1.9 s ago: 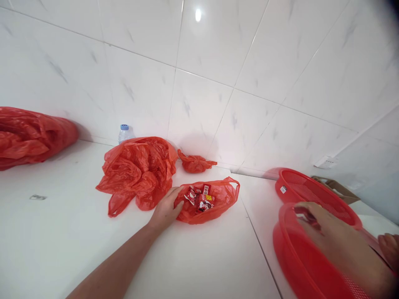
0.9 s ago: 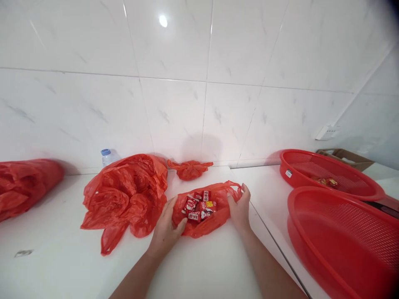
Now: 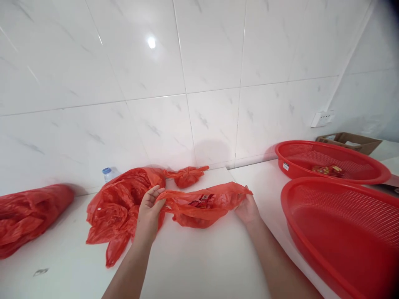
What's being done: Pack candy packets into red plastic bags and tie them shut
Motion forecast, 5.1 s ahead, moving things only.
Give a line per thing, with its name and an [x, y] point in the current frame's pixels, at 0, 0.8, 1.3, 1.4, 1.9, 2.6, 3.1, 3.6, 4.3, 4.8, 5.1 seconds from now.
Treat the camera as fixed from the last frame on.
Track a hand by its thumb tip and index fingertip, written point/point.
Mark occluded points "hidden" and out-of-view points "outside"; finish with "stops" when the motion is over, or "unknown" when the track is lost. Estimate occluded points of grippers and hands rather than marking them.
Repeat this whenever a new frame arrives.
red plastic bag with candies: [203, 206] [189, 206] [193, 239] [195, 237] [195, 210] [195, 201] [195, 199] [201, 207] [196, 205] [197, 207] [191, 213]
left hand: [163, 195]/[159, 186] [137, 179]/[138, 181] [138, 262]/[131, 225] [154, 271]/[148, 229] [167, 204]/[169, 200] [174, 196]/[177, 193] [172, 193]/[177, 188] [182, 199]/[185, 194] [179, 196]/[180, 194] [182, 199]/[180, 197] unknown
right hand: [245, 185]/[234, 188] [241, 177]/[243, 173] [257, 213]/[239, 190] [238, 231]/[231, 197] [221, 201]/[218, 194] [211, 185]/[208, 185] [220, 185]/[219, 181] [221, 182]/[218, 185] [219, 183]/[218, 188] [215, 183]/[217, 190] [202, 192]/[208, 205]

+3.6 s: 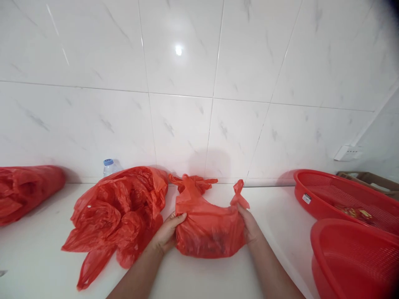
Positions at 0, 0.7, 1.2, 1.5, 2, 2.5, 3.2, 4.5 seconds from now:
red plastic bag with candies: [209, 229] [203, 224] [204, 228] [197, 234] [203, 242] [201, 248] [208, 243] [199, 248]
right hand: [235, 203]/[230, 205] [233, 203]/[231, 209] [229, 202]/[229, 211] [213, 211]/[218, 228] [220, 205]/[219, 223] [197, 232]/[193, 213] [209, 207]/[210, 216] [202, 224]/[202, 221]

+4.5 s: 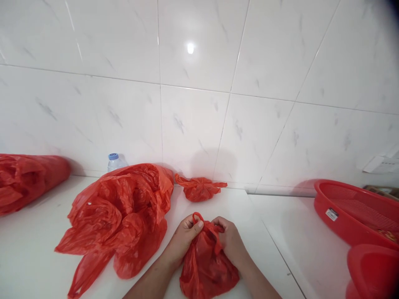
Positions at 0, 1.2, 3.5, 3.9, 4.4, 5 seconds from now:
red plastic bag with candies: [208, 264] [210, 261] hidden outside outside outside
left hand: [202, 222]/[199, 227] [208, 229]/[202, 231] unknown
right hand: [210, 234]/[210, 231] [226, 222]/[223, 215] stops

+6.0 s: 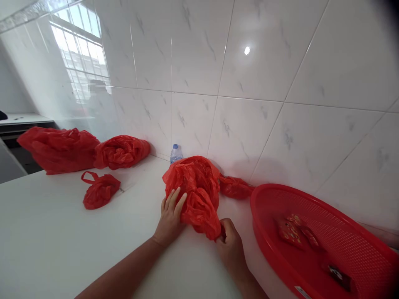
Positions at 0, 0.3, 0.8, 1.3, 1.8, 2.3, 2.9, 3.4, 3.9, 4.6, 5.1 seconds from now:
red plastic bag: [203, 213] [213, 217] [217, 246] [211, 279] [215, 284] [217, 250] [220, 280] [215, 281] [211, 292] [225, 295] outside
left hand: [186, 213]/[186, 196] [180, 209]/[185, 198] [212, 264]/[203, 216] [209, 275]/[211, 283] unknown
right hand: [220, 235]/[217, 233] [229, 239]/[228, 235] [242, 264]/[255, 245] [230, 273]/[229, 272] [223, 278]/[222, 287] [252, 272]/[253, 270] [257, 268]/[252, 265] outside outside/[219, 278] outside outside

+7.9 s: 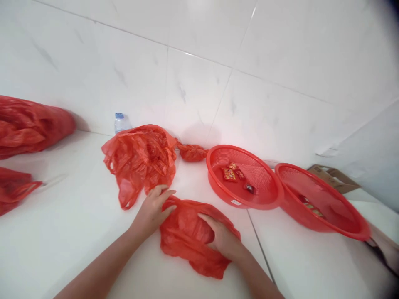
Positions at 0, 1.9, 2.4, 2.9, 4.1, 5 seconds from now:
red plastic bag: [196, 236] [198, 228] [198, 223] [199, 221] [197, 227] [194, 236]
bunch of red snack packets: [233, 174] [233, 174] [232, 173] [231, 173] [229, 171] [193, 220]
left hand: [173, 203]/[175, 193] [170, 198]/[170, 203] stops

